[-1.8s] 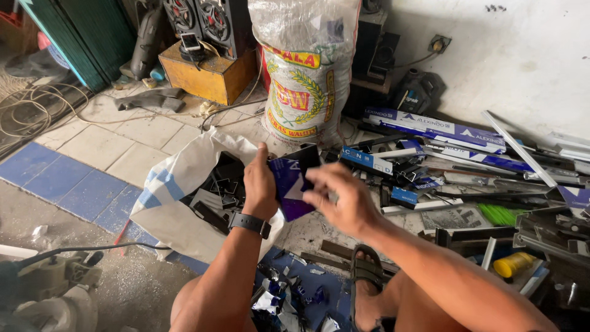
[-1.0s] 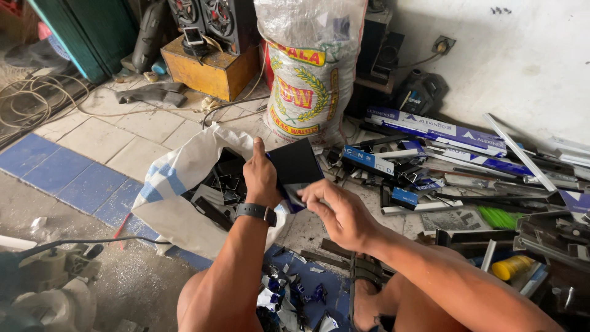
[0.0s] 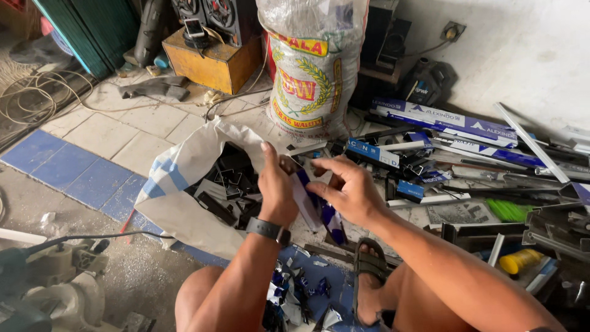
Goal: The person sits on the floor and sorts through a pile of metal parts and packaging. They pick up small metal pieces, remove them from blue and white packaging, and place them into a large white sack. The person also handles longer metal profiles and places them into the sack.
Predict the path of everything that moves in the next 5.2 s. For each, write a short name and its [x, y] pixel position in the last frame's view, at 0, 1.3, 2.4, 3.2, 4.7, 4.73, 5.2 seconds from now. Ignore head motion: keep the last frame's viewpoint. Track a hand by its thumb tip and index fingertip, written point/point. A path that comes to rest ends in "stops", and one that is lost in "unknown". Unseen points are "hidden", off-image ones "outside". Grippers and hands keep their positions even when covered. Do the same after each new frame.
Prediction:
wide black aluminium profile offcut: [304, 194] [283, 187] [271, 189] [291, 179] [299, 190] stops
left hand: [263, 143]/[288, 171] [222, 148]/[260, 165] [216, 154]/[244, 162] [269, 148]/[290, 164] [292, 162]/[299, 175] [291, 163]/[300, 175] [291, 156]/[303, 170]
right hand: [309, 186]/[312, 164] [315, 210]/[317, 215] [304, 216]/[302, 217] [311, 204]/[309, 209] [313, 225]/[311, 225] stops

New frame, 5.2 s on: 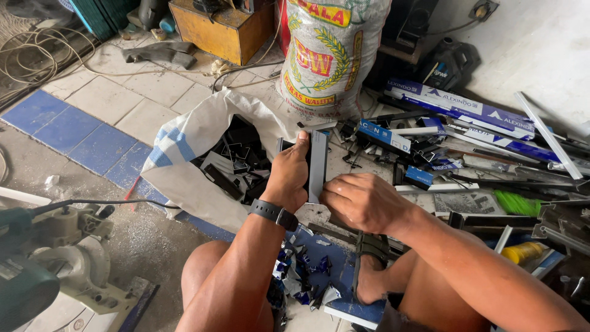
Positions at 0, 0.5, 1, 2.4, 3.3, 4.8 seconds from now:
wide black aluminium profile offcut: [313, 165] [311, 163] [316, 163] [307, 171] [338, 175] [339, 161]
left hand: [306, 131]/[317, 146] [302, 127]/[314, 142] [307, 126]/[318, 141] [290, 122]/[300, 138] [334, 159]/[331, 136] [337, 163]/[337, 162]
right hand: [325, 203]/[324, 201] [323, 197]/[318, 196] [327, 193]/[327, 199] [415, 114]/[412, 110] [342, 161]/[348, 144] [350, 152]/[353, 156]

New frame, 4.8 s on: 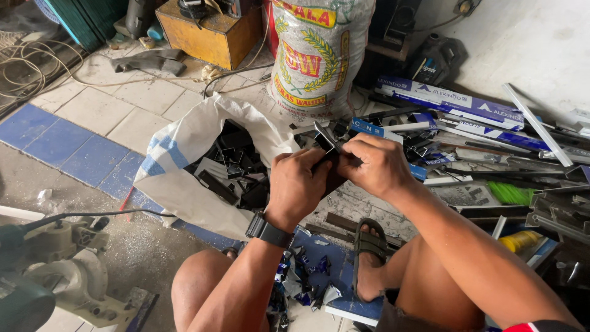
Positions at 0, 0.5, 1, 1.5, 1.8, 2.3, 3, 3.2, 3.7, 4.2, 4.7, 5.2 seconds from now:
wide black aluminium profile offcut: [330, 161] [335, 181] [332, 176] [327, 156] [317, 147] [314, 144] [318, 160] [317, 162] [321, 169] [319, 179] [241, 145] [249, 138]
thin metal blade: hidden hidden hidden [348, 148] [360, 135] [428, 100] [385, 134] [375, 141] [346, 165] [344, 145] [344, 156] [340, 204]
blue and white protective film strip: hidden [339, 150] [343, 150] [348, 150] [360, 125] [421, 132] [391, 163] [384, 170] [362, 193] [370, 162] [371, 160] [349, 195]
left hand: [328, 163]/[328, 162] [328, 168]/[332, 162] [329, 169]/[331, 159] [320, 156]/[317, 149] [298, 146]/[299, 138] [293, 148]/[291, 145] [299, 147]/[300, 140] [305, 141]/[298, 141] [325, 163]/[300, 151] [333, 179]/[307, 166] [252, 149]/[239, 152] [219, 129]/[216, 132]
right hand: [340, 151]/[344, 156] [342, 159]/[347, 165] [344, 156]/[345, 162] [357, 138]/[355, 143] [380, 122]/[377, 121] [425, 104]/[427, 111] [357, 156]/[358, 161] [352, 163]/[356, 167] [357, 156]/[352, 163] [380, 122]/[370, 127] [379, 139]/[376, 141] [344, 182]/[342, 178]

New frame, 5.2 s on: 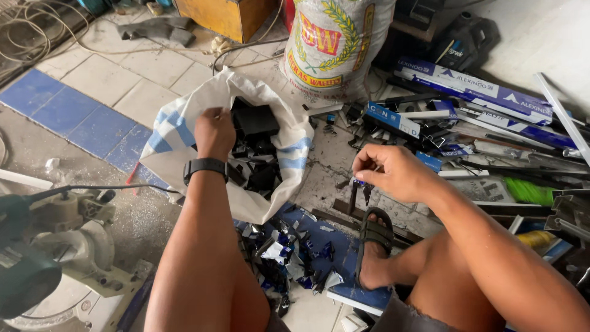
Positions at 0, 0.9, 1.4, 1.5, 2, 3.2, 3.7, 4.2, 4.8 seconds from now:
white sack with blue stripes: [232, 146] [232, 146] [231, 142] [231, 141] [201, 113] [194, 124] [209, 122] stops
long white aluminium strip: [324, 110] [324, 110] [324, 110] [324, 110] [324, 110] [328, 122] [325, 127] stops
black aluminium channel piece: hidden hidden hidden hidden [293, 130] [337, 185] [346, 176] stops
left hand: [228, 109]/[225, 112] [242, 129]/[244, 127] [256, 179]/[227, 197] [253, 187]/[241, 213] [226, 153]/[217, 168] [228, 166]/[217, 164] [242, 154]/[236, 170] [269, 137]/[270, 153] [249, 90]/[260, 96]
right hand: [359, 174]/[357, 169] [337, 185]/[342, 181] [302, 152]/[293, 166] [289, 152]/[272, 161] [262, 116]/[259, 132] [316, 175]/[314, 150] [295, 186]/[288, 183] [295, 129]/[297, 126] [273, 93]/[273, 87]

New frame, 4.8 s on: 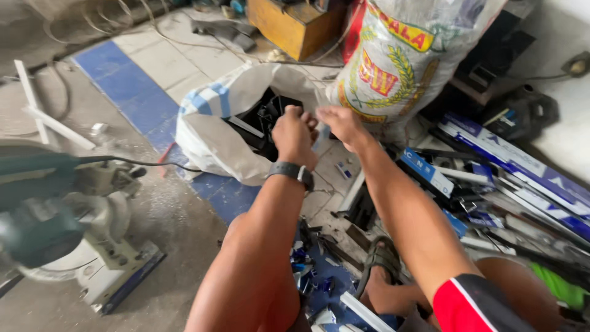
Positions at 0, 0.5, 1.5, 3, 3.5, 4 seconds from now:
small black metal block: [337, 128] [337, 128] [337, 128] [344, 149] [312, 117] hidden
left hand: [298, 104]/[307, 113] [365, 140]/[363, 121] [365, 187]/[366, 188] [380, 204]/[368, 210] [403, 224]/[390, 215] [370, 205]/[359, 205]
right hand: [318, 110]/[319, 104] [381, 179]/[388, 175] [372, 180]/[377, 178] [346, 148]/[342, 138] [321, 113]/[317, 97] [351, 160]/[350, 155]

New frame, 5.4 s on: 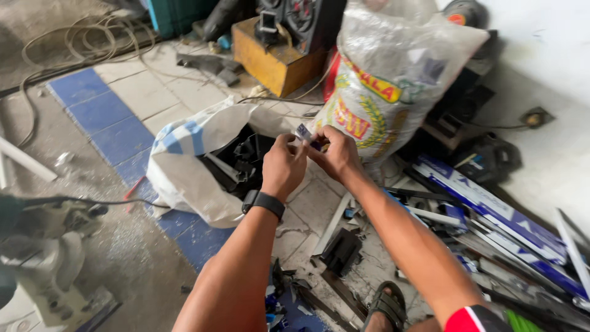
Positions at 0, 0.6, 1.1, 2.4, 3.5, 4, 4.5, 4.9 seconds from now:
small metal piece with blue label: [305, 136] [375, 173] [386, 184] [371, 182] [334, 165] [272, 143] hidden hidden
left hand: [305, 144]/[294, 139] [384, 179]/[375, 168] [387, 188]/[387, 172] [374, 186]/[372, 177] [330, 162]/[320, 163] [264, 137]/[254, 145] [311, 140]/[318, 146] [317, 142]/[319, 151]
right hand: [302, 146]/[314, 139] [382, 167]/[384, 163] [388, 179]/[391, 178] [375, 177]/[380, 179] [373, 175]/[375, 177] [373, 180]/[375, 179] [327, 250]/[322, 244] [326, 217]/[325, 216]

